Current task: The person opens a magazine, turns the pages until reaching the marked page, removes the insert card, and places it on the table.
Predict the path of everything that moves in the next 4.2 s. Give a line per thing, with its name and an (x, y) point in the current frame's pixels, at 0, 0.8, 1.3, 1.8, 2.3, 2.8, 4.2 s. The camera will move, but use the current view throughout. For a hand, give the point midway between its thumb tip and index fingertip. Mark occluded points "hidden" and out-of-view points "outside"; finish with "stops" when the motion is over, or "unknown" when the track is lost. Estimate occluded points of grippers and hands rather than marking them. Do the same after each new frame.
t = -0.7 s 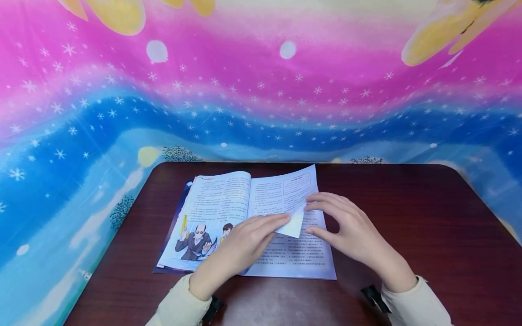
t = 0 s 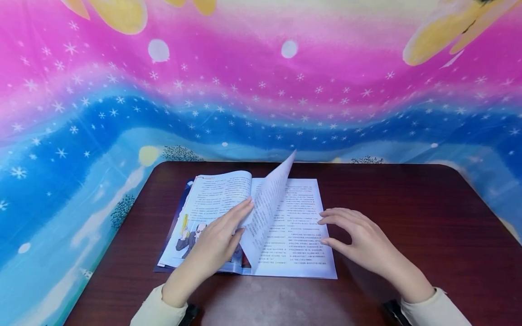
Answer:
left hand: (250, 218) (213, 222) (191, 232) (183, 245) (180, 251) (181, 255) (216, 251)
right hand: (324, 235) (334, 254) (336, 258) (331, 257) (331, 258) (329, 258) (320, 233)

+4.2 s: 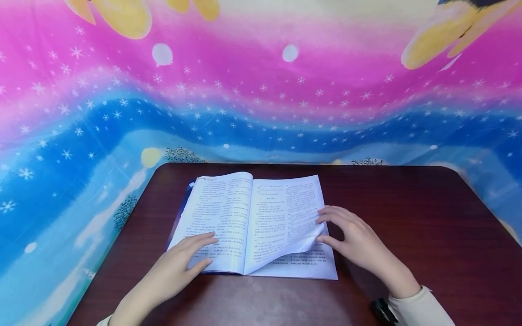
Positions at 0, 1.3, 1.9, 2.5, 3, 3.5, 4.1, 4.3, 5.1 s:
left hand: (218, 251) (291, 236) (269, 231) (229, 226) (201, 229) (182, 239) (181, 249) stops
right hand: (321, 233) (298, 221) (303, 223) (319, 235) (325, 244) (329, 252) (331, 260) (331, 259) (329, 255)

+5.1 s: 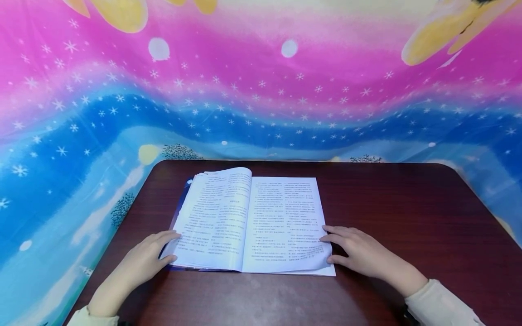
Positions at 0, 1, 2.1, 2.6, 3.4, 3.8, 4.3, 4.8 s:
left hand: (179, 249) (197, 239) (279, 234) (292, 226) (268, 220) (244, 219) (221, 221) (199, 225)
right hand: (328, 252) (324, 237) (304, 219) (297, 216) (306, 214) (319, 220) (331, 228) (328, 244)

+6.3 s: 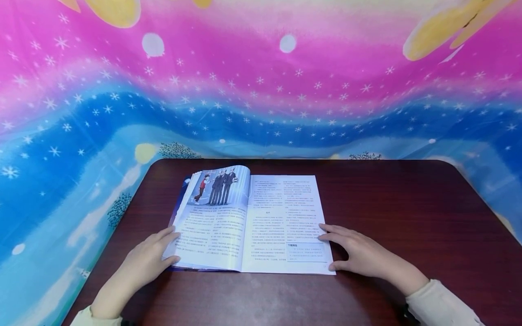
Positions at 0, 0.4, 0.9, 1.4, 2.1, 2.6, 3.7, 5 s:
left hand: (180, 248) (181, 249) (181, 249) (191, 246) (257, 239) (287, 236) (256, 225) (192, 234)
right hand: (328, 255) (326, 253) (323, 244) (317, 236) (304, 222) (295, 220) (299, 216) (326, 246)

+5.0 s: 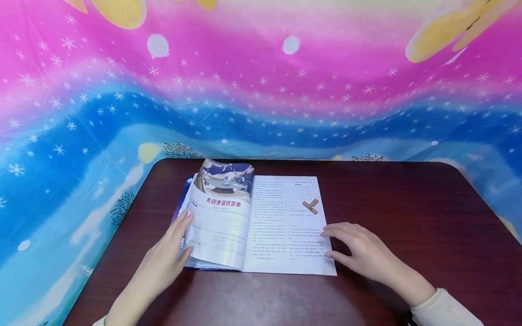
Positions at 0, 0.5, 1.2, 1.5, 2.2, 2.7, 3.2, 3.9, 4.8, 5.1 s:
left hand: (194, 233) (188, 241) (188, 246) (187, 249) (187, 249) (191, 242) (242, 225) (295, 234) (224, 211) (198, 222)
right hand: (328, 247) (329, 254) (329, 256) (329, 256) (323, 245) (318, 235) (313, 228) (306, 225) (328, 219) (329, 224)

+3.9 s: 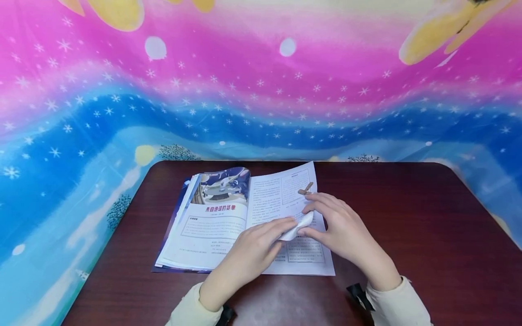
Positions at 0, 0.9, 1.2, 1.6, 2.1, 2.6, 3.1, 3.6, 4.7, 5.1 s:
left hand: (293, 234) (222, 213) (196, 223) (189, 231) (184, 244) (183, 251) (183, 251) (184, 251) (206, 231) (247, 236)
right hand: (304, 225) (325, 219) (326, 224) (329, 231) (328, 236) (325, 234) (327, 237) (325, 248) (321, 237) (315, 228)

